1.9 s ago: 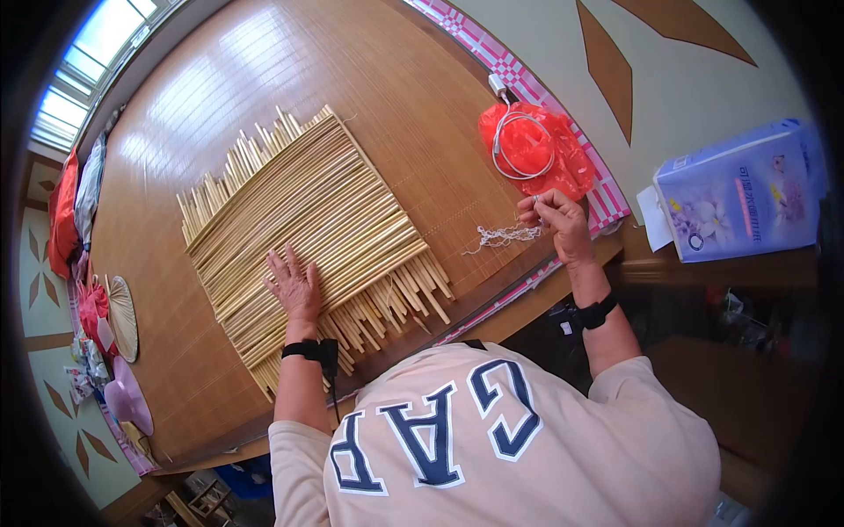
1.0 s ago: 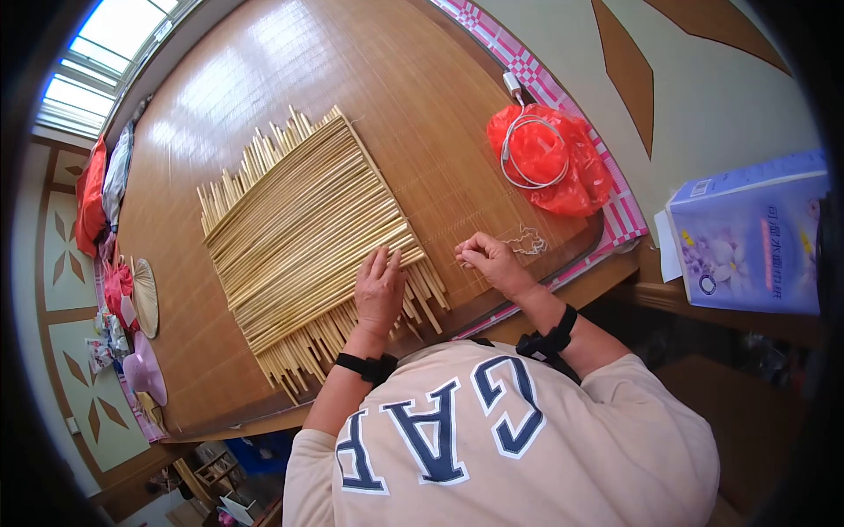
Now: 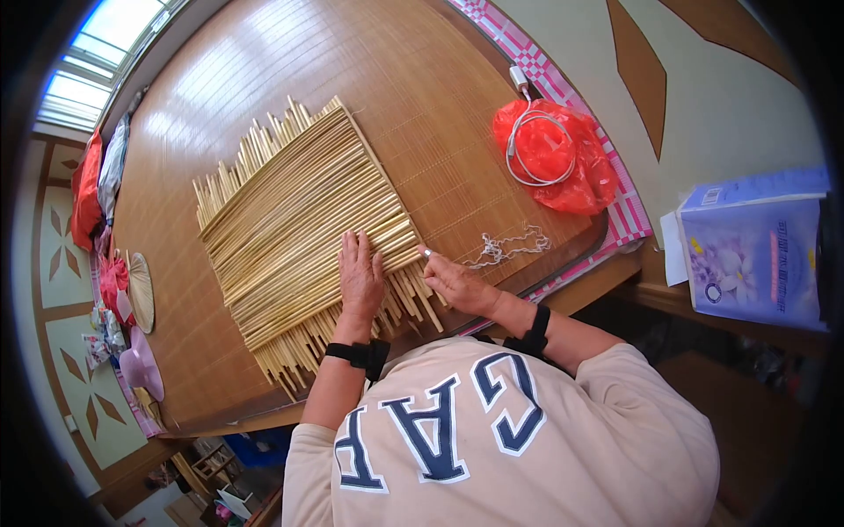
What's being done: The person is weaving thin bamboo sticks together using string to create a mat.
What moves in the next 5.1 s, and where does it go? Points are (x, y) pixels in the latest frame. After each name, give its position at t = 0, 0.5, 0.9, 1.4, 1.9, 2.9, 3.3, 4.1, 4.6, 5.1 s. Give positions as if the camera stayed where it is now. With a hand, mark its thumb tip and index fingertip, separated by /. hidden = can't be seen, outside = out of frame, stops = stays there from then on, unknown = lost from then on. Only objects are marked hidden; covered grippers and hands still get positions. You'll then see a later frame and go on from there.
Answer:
right hand: (430, 279)/(433, 276) (423, 258)/(424, 255) (421, 260)/(421, 257) (426, 249)/(427, 248) (417, 242)/(417, 237) (413, 238)/(413, 233) (417, 239)/(417, 236) (415, 245)/(414, 238) (412, 217)/(412, 213) (391, 205)/(391, 200)

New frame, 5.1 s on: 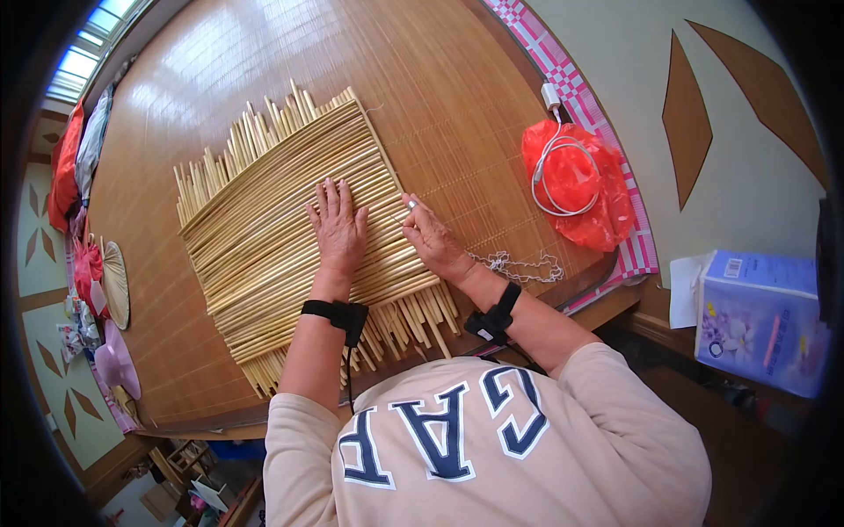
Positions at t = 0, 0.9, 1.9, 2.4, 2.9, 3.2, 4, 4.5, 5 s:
white string: (517, 266) (520, 266) (521, 265) (524, 266) (516, 265) (516, 265) (487, 260) (532, 268) (531, 267)
right hand: (407, 225)/(407, 218) (403, 223)/(404, 215) (404, 225)/(404, 219) (430, 236)/(431, 232) (421, 247)/(423, 242) (419, 243)/(420, 238) (488, 245)/(488, 245) (446, 245)/(447, 241) (439, 248)/(439, 242)

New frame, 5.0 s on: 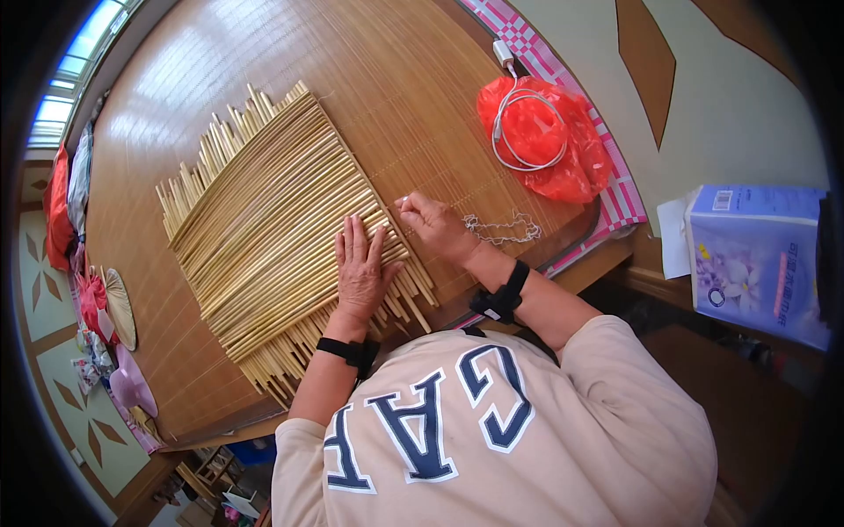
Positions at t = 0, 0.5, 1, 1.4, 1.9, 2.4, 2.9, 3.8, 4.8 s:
white string: (498, 228) (486, 230) (495, 230) (488, 229) stops
left hand: (396, 258)/(380, 222) (396, 259)/(383, 223) (398, 259)/(384, 223) (398, 260)/(383, 223) (391, 271)/(378, 244) (436, 298)/(437, 289) (434, 294)/(435, 288) (433, 315)/(434, 309) (441, 297)/(409, 298)
right hand: (398, 220)/(399, 214) (420, 246)/(424, 245) (428, 241)/(432, 240) (436, 253)/(439, 251) (442, 250)/(444, 248) (473, 245)/(475, 245) (430, 253)/(433, 252) (427, 255)/(430, 252) (419, 260)/(420, 261)

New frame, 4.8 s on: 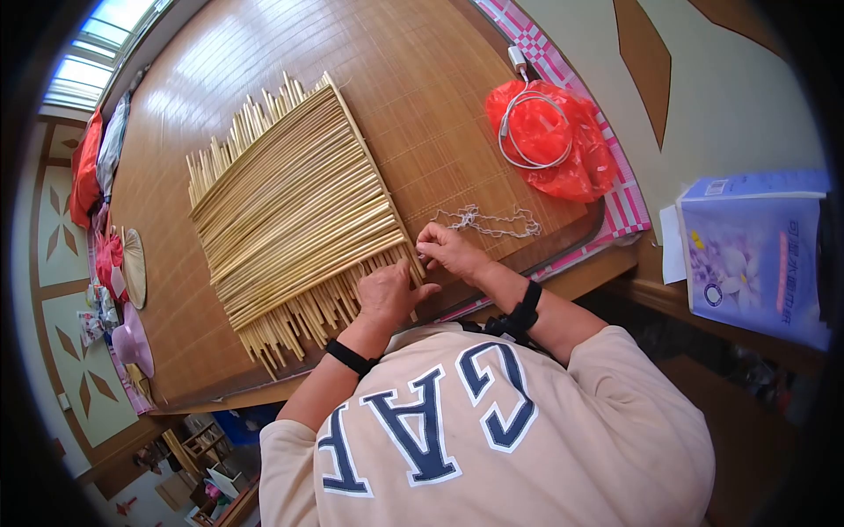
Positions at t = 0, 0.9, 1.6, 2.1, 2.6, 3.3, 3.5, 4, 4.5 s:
left hand: (433, 279)/(402, 277) (430, 266)/(411, 271) (384, 251)/(379, 244) (389, 247)/(385, 242) (319, 206)/(295, 185) unknown
right hand: (416, 242)/(417, 244) (425, 231)/(428, 233) (416, 231)/(420, 230) (416, 231)/(419, 231) (415, 227)/(418, 224) (413, 222)/(416, 219) (411, 222)/(414, 218) (397, 212)/(397, 208) (401, 207)/(402, 207)

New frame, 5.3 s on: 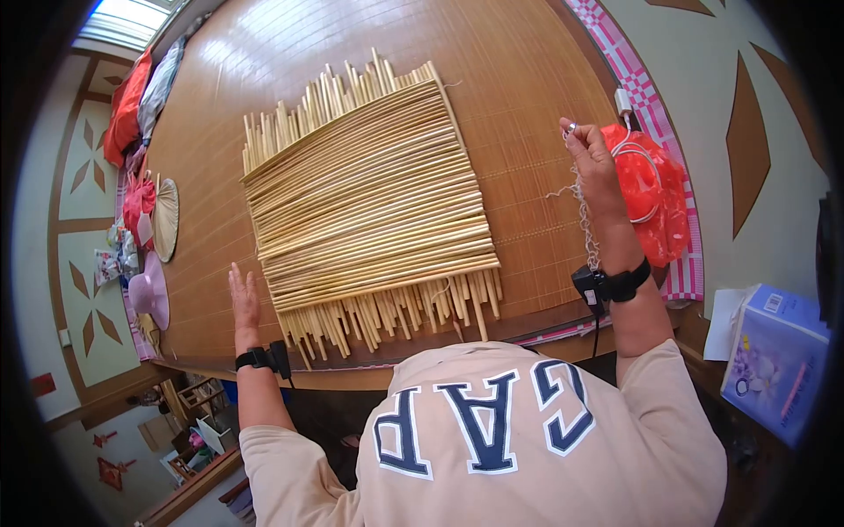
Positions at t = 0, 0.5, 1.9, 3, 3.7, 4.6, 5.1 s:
white string: (580, 198) (562, 204) (561, 207) (556, 205) (552, 204) stops
left hand: (253, 271)/(235, 262) (261, 280)/(258, 272) unknown
right hand: (566, 137)/(563, 138) (477, 194)/(482, 191) (474, 186)/(479, 182) (475, 212)/(479, 210) (480, 218)/(483, 215) (480, 218)/(484, 214) (490, 232)/(492, 232)

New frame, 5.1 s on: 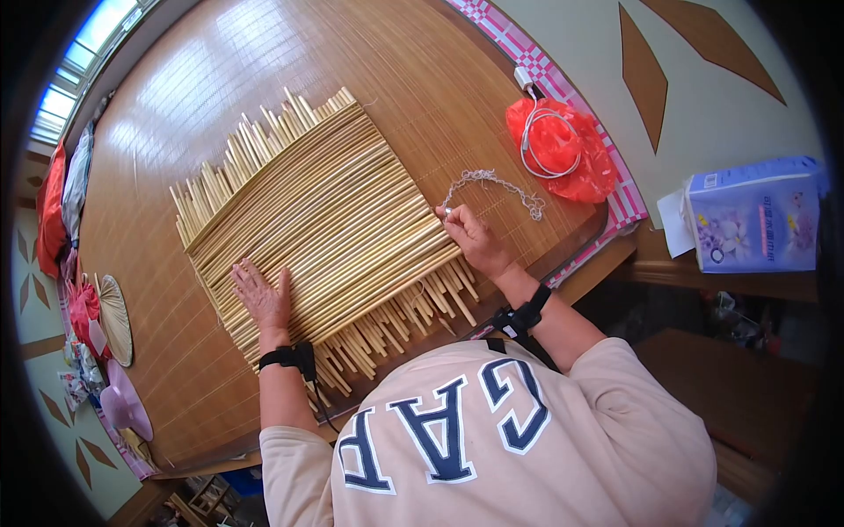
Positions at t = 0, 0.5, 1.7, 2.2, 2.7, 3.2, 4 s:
white string: (489, 178) (490, 178) (509, 188) stops
right hand: (447, 222)/(447, 222) (439, 233)/(441, 230) (474, 264)/(476, 261) (471, 267)/(473, 265) (471, 271)/(472, 265) (463, 280)/(465, 273) (485, 254)/(486, 253)

